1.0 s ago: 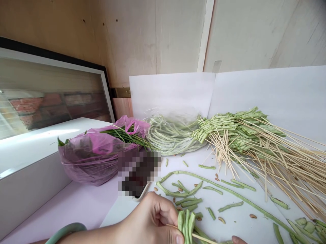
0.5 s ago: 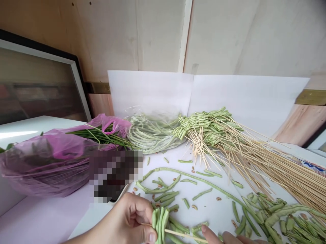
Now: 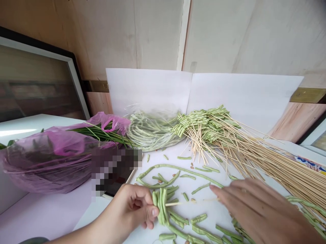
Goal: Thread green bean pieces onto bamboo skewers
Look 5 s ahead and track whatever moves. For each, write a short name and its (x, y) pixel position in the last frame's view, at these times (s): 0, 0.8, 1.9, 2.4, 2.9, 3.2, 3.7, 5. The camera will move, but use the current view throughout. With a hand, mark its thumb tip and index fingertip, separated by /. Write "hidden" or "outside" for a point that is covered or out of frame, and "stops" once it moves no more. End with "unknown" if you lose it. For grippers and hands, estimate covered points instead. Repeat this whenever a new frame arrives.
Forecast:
bamboo skewer with green bean pieces: (199, 201) (214, 144) (208, 144) (201, 151) (203, 153) (201, 155) (203, 159) (200, 152)
curved green bean piece: (167, 184) hidden (155, 205) (160, 193) stops
left hand: (165, 216)/(153, 220) (154, 194)/(154, 196) (150, 212)/(154, 210) (152, 209)/(164, 205) (155, 225)/(166, 227) (156, 224)/(169, 224) (156, 222)/(169, 225) (155, 220)/(169, 209)

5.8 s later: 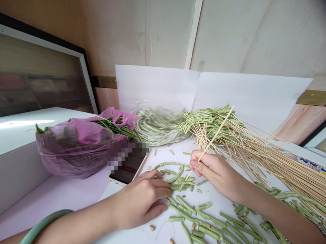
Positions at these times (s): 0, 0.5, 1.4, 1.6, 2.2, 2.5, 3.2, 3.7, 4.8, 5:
bamboo skewer with green bean pieces: (209, 145) (205, 145) (207, 141) (207, 142) (202, 149) (220, 133) (210, 141) (210, 140) (209, 147) (207, 148)
left hand: (168, 208)/(176, 205) (167, 210)/(178, 204) (167, 209)/(177, 204) (167, 210)/(176, 204) (167, 207)/(177, 200) (167, 207)/(179, 201) (168, 206)/(177, 206) (169, 207)/(177, 207) (166, 197)/(183, 172) (166, 199)/(182, 169)
right hand: (190, 158)/(200, 173) (186, 161)/(197, 175) (191, 154)/(199, 168) (190, 155)/(199, 169) (185, 163)/(196, 177) (198, 150)/(202, 164) (191, 155)/(198, 169) (191, 156)/(199, 170) (202, 140)/(203, 147) (200, 141)/(201, 149)

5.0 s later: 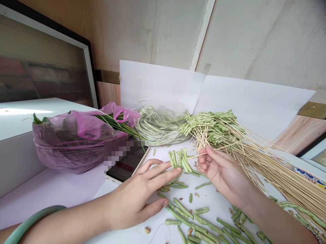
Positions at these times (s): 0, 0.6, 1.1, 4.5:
bamboo skewer with green bean pieces: (210, 152) (211, 140) (208, 139) (234, 111)
left hand: (164, 201)/(182, 171) (158, 187)/(170, 154) (156, 196)/(169, 156) unknown
right hand: (203, 145)/(203, 152) (237, 132)/(230, 136) (255, 123)/(244, 125) unknown

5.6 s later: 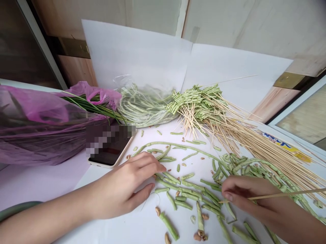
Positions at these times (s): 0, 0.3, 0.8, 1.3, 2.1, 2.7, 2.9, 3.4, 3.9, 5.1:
bamboo skewer: hidden (262, 170) (249, 153) (247, 158) (231, 146) (219, 126) (220, 132) (217, 120) (216, 114) (209, 107)
left hand: (152, 183)/(169, 177) (153, 183)/(170, 178) (154, 181)/(168, 181) (152, 180)/(166, 179) (154, 184)/(168, 188) (151, 188)/(161, 190) (152, 189)/(162, 190) (152, 189)/(162, 190) (152, 186)/(162, 188) (149, 181)/(158, 181)

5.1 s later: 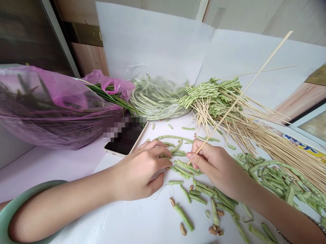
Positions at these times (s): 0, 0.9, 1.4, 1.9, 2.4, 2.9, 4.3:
bamboo skewer: (237, 100) (226, 105) (232, 98) (227, 106) (246, 99) (249, 102) (252, 137)
left hand: (164, 172)/(172, 173) (164, 170)/(173, 169) (164, 170)/(173, 168) (160, 164)/(167, 165) (163, 164)/(166, 169) (167, 197)/(169, 196) (163, 197)/(165, 202)
right hand: (189, 152)/(200, 163) (187, 155)/(199, 164) (186, 158)/(200, 167) (184, 162)/(196, 170) (189, 151)/(203, 162) (182, 179)/(201, 190) (177, 192)/(196, 199)

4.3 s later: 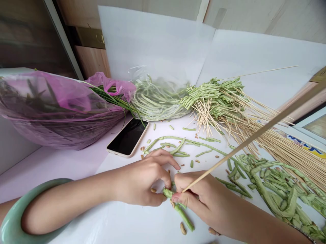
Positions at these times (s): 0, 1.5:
bamboo skewer: (252, 138) (237, 116)
left hand: (164, 197)/(166, 201) (167, 185)/(180, 176)
right hand: (177, 192)/(196, 199) (202, 175)/(221, 183)

